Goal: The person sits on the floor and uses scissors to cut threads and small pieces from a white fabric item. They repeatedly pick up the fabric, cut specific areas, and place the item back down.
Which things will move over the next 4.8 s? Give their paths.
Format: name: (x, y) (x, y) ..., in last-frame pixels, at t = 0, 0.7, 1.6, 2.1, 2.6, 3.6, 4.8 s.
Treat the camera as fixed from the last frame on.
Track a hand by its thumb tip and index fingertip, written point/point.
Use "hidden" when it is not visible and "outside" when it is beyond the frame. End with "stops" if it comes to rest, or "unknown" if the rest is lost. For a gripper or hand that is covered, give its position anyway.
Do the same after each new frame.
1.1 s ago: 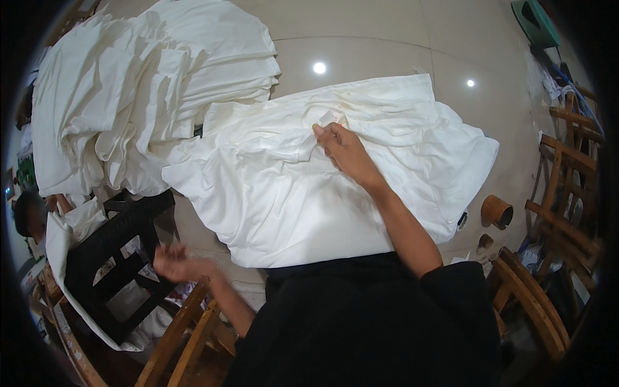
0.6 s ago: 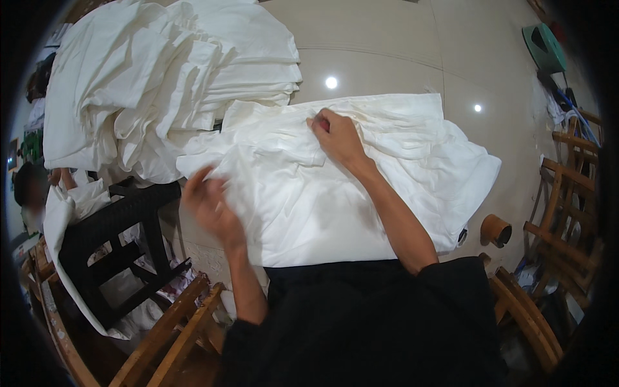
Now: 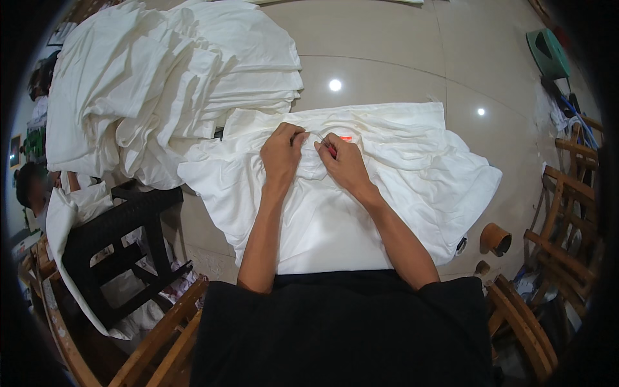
small red-handled thread scissors: (330, 148) (342, 131) (326, 168) (374, 144) (348, 130) (349, 173) (344, 172)
left hand: (304, 134)/(301, 131) (298, 142)/(299, 139) (313, 177)/(313, 179) (192, 265)/(198, 255) (261, 195)/(254, 179) (306, 162)/(308, 152) (319, 184)/(319, 168)
right hand: (317, 147)/(327, 152) (326, 120)/(331, 124) (322, 171)/(329, 169) (356, 137)/(363, 135) (332, 128)/(339, 138) (341, 171)/(343, 165) (333, 178)/(346, 175)

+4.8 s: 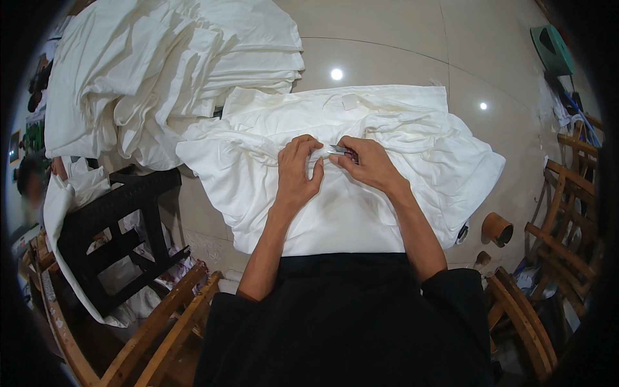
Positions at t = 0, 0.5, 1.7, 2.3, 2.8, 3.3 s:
small red-handled thread scissors: (345, 152) (341, 152) (343, 151) (339, 156) (337, 92) (340, 98)
left hand: (320, 164)/(319, 147) (320, 162)/(320, 147) (322, 138)/(321, 145) (320, 141)/(318, 146) (182, 271)/(165, 268) (304, 100)/(304, 84)
right hand: (334, 158)/(347, 156) (330, 157)/(341, 152) (331, 156)/(344, 159) (328, 160)/(340, 161) (336, 97)/(338, 88) (341, 101)/(343, 91)

